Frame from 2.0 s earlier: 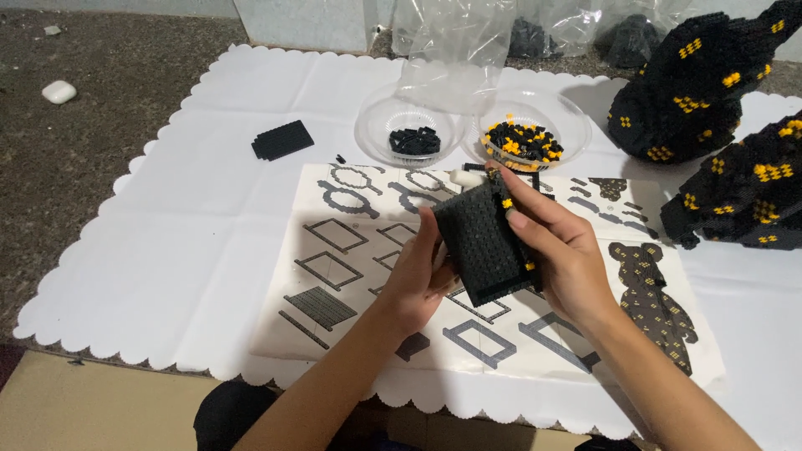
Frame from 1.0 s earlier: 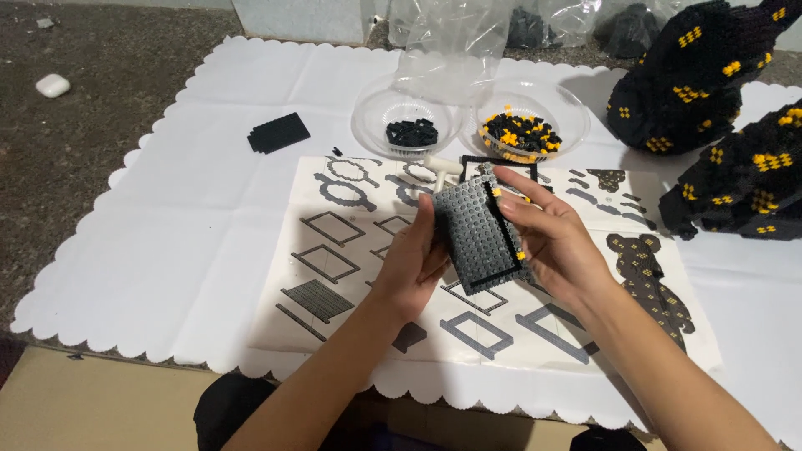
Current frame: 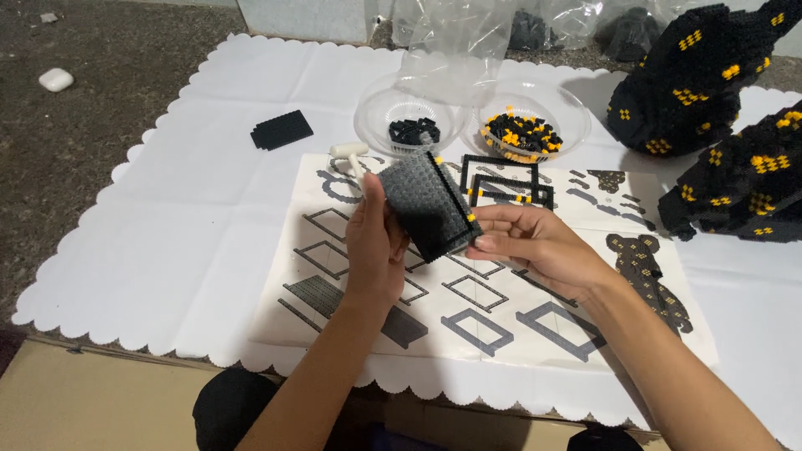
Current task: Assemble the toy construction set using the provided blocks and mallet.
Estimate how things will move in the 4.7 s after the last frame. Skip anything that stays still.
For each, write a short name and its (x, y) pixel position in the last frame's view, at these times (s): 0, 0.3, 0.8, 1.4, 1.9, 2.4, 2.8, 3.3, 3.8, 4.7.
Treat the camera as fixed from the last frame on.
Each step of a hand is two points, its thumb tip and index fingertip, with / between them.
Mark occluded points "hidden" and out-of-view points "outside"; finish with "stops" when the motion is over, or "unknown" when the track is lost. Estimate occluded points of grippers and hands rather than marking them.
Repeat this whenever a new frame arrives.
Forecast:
black block tray with yellow accents: (427, 205) (451, 206) (502, 232) (504, 270) (470, 273) (474, 283) (474, 286) (475, 286) (477, 284) (493, 270)
small white mallet: (356, 168) (379, 175) (436, 206) (430, 220) (400, 202) (411, 264) (413, 266) (413, 266) (408, 262) (389, 186)
left hand: (365, 183)/(390, 220) (414, 206)/(424, 209) (494, 280)/(483, 218) (475, 265)/(437, 261) (396, 217)/(403, 237) (395, 261)/(400, 265) (394, 268)/(397, 270) (397, 274)/(400, 266) (392, 270)/(398, 256) (368, 204)/(402, 229)
right hand: (482, 244)/(463, 220) (491, 238)/(470, 205) (502, 249)/(483, 220) (493, 243)/(479, 228) (466, 254)/(448, 237) (457, 264)/(440, 255) (457, 265)/(439, 258) (458, 266)/(443, 258) (459, 264)/(444, 260) (480, 244)/(464, 234)

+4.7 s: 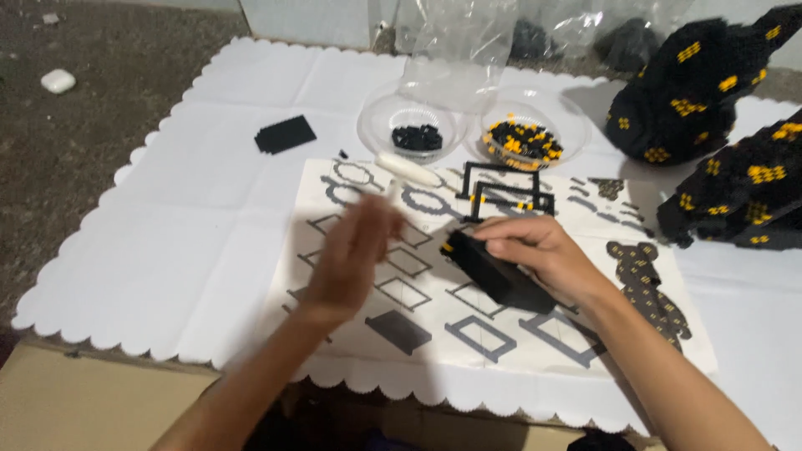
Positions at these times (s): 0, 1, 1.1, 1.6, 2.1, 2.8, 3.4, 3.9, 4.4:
black block tray with yellow accents: (496, 271) (505, 248) (504, 249) (489, 258) (483, 275) (483, 274) (483, 270) (507, 266) (497, 232)
small white mallet: (396, 187) (442, 168) (442, 170) (423, 210) (428, 252) (422, 261) (395, 197) (445, 200) (457, 147)
left hand: (375, 204)/(407, 230) (470, 222)/(441, 222) (471, 221)/(443, 221) (405, 229)/(411, 237) (410, 266)/(418, 255) (408, 274)/(411, 263) (379, 223)/(397, 241) (471, 263)/(434, 260) (488, 209)/(456, 210)
right hand: (484, 245)/(468, 236) (511, 225)/(494, 221) (511, 224)/(494, 221) (483, 232)/(467, 224) (469, 251)/(452, 251) (465, 252)/(452, 249) (470, 241)/(454, 233) (496, 240)/(480, 235) (514, 205)/(499, 201)

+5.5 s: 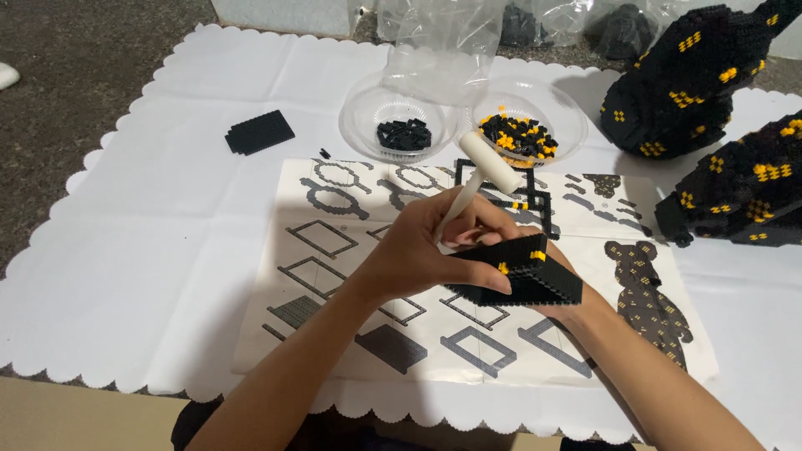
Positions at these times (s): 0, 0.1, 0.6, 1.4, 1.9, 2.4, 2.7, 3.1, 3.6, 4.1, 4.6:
black block tray with yellow accents: (520, 276) (516, 274) (452, 257) (469, 231) (572, 161) (570, 157) (520, 181) (537, 179) (584, 172) (582, 168) (524, 187)
small white mallet: (471, 188) (472, 188) (439, 150) (427, 144) (403, 179) (400, 182) stops
black block frame with single yellow marks: (514, 210) (514, 210) (514, 210) (514, 210) (514, 210) (494, 207) (448, 101) (457, 146) (386, 172) (331, 205) (331, 205)
black block frame with double yellow marks: (496, 184) (496, 184) (496, 184) (496, 184) (496, 184) (496, 184) (496, 184) (496, 184) (496, 184) (481, 189) (432, 95)
left hand: (507, 290)/(454, 250) (504, 283)/(456, 248) (468, 223)/(429, 210) (438, 196)/(416, 203) (371, 189)/(393, 180) (452, 203)/(446, 202) (396, 151)/(401, 140) (413, 170)/(415, 169) (352, 161)/(364, 160) (461, 199)/(465, 195) (379, 129)/(390, 114)
right hand: (491, 257)/(482, 248) (486, 253)/(481, 254) (510, 216)/(487, 218) (511, 204)/(503, 207) (627, 152)/(614, 151) (623, 148)/(613, 154) (570, 165)/(554, 170) (587, 165)/(584, 175) (640, 152)/(632, 150) (639, 148)/(625, 152) (572, 165)/(561, 168)

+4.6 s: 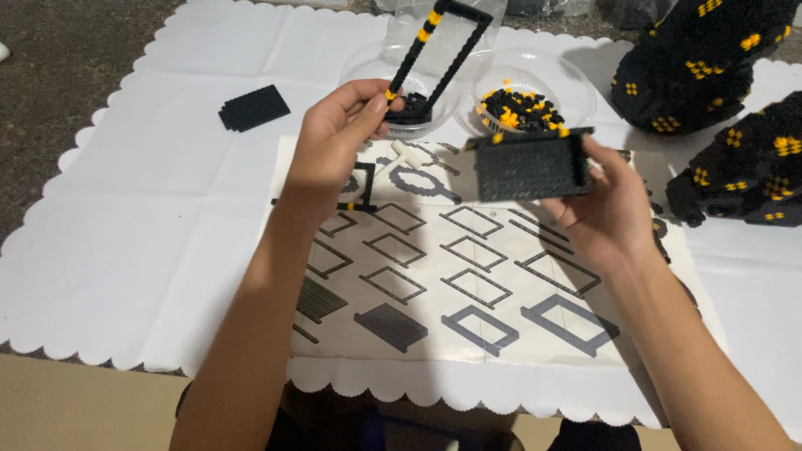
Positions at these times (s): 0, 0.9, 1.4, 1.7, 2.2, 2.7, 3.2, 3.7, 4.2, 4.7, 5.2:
black block tray with yellow accents: (531, 165) (480, 248) (468, 239) (448, 228) (457, 231) (457, 231) (457, 231) (457, 231) (450, 227) stops
small white mallet: (391, 164) (391, 164) (391, 164) (391, 164) (391, 164) (391, 164) (391, 164) (391, 164) (391, 164) (391, 164) (391, 180)
black block frame with single yellow marks: (338, 185) (338, 185) (338, 185) (338, 185) (338, 185) (338, 185) (338, 185) (338, 185) (337, 181) (297, 171) (289, 192)
black block frame with double yellow marks: (435, 60) (460, 91) (401, 56) (456, 138) (456, 191) (460, 219) (461, 224) (461, 223) (454, 223) stops
left hand: (380, 102)/(391, 87) (421, 126)/(427, 118) (405, 108)/(402, 103) (433, 150)/(440, 134) (436, 203)/(432, 196) (430, 255)/(436, 239) (427, 259)/(426, 248) (434, 250)/(432, 246) (344, 220)/(341, 197) (303, 194)/(305, 178) (347, 184)/(350, 181)
right hand: (583, 141)/(570, 145) (481, 233)/(468, 189) (468, 292)/(447, 245) (473, 268)/(454, 223) (506, 228)/(499, 188) (499, 252)/(482, 224) (501, 263)/(480, 233) (500, 263)/(476, 230) (494, 258)/(475, 244) (490, 258)/(473, 250) (489, 263)/(476, 207)

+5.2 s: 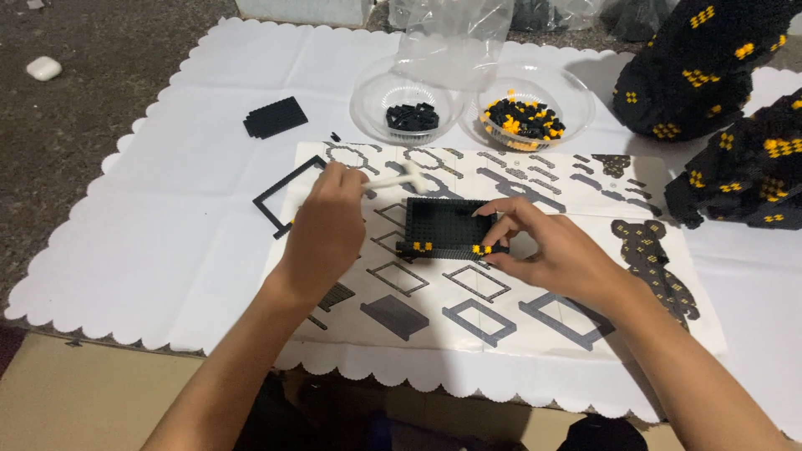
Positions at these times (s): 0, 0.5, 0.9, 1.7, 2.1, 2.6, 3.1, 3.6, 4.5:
small white mallet: (391, 182) (459, 248) (464, 261) (486, 248) (481, 243) (472, 252) (493, 264) (490, 243) (460, 254)
left hand: (356, 189)/(360, 187) (415, 297)/(427, 265) (420, 306)/(420, 290) (433, 257)/(446, 251) (422, 264)/(432, 250) (419, 297)/(415, 298) (439, 305)/(437, 292) (422, 297)/(421, 290) (403, 291)/(394, 297)
right hand: (489, 265)/(477, 212) (493, 264)/(486, 211) (487, 263)/(481, 213) (493, 273)/(490, 182) (486, 274)/(480, 193) (483, 267)/(484, 187) (486, 269)/(485, 186) (486, 269)/(488, 191) (493, 267)/(491, 190)

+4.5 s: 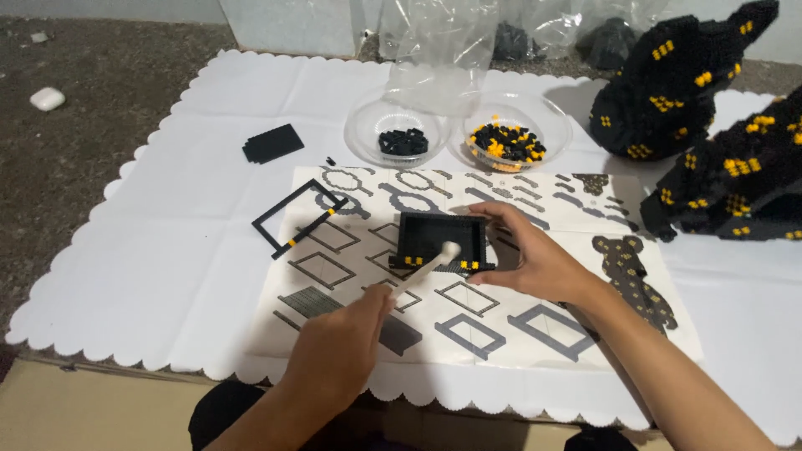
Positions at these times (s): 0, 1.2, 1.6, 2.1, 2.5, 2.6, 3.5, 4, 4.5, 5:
black block tray with yellow accents: (442, 243) (444, 241) (448, 242) (450, 243) (451, 245) (450, 244) (438, 264) stops
small white mallet: (425, 269) (405, 261) (392, 263) (393, 273) (397, 270) (408, 266) (419, 251) (428, 275) (429, 282) (417, 296)
black block frame with double yellow marks: (442, 239) (444, 237) (447, 238) (450, 239) (451, 241) (450, 240) (437, 260) stops
left hand: (386, 307)/(378, 313) (370, 304)/(361, 309) (359, 305)/(351, 303) (360, 318)/(351, 324) (365, 316)/(357, 318) (365, 309)/(365, 314) (390, 282)/(405, 305) (386, 312)/(395, 326) (393, 330)/(392, 333) (381, 336)/(369, 340)
right hand: (470, 282)/(467, 210) (478, 278)/(472, 203) (481, 280)/(473, 206) (483, 282)/(474, 208) (484, 281)/(476, 209) (485, 281)/(477, 209) (434, 328)/(481, 202) (460, 316)/(448, 212) stops

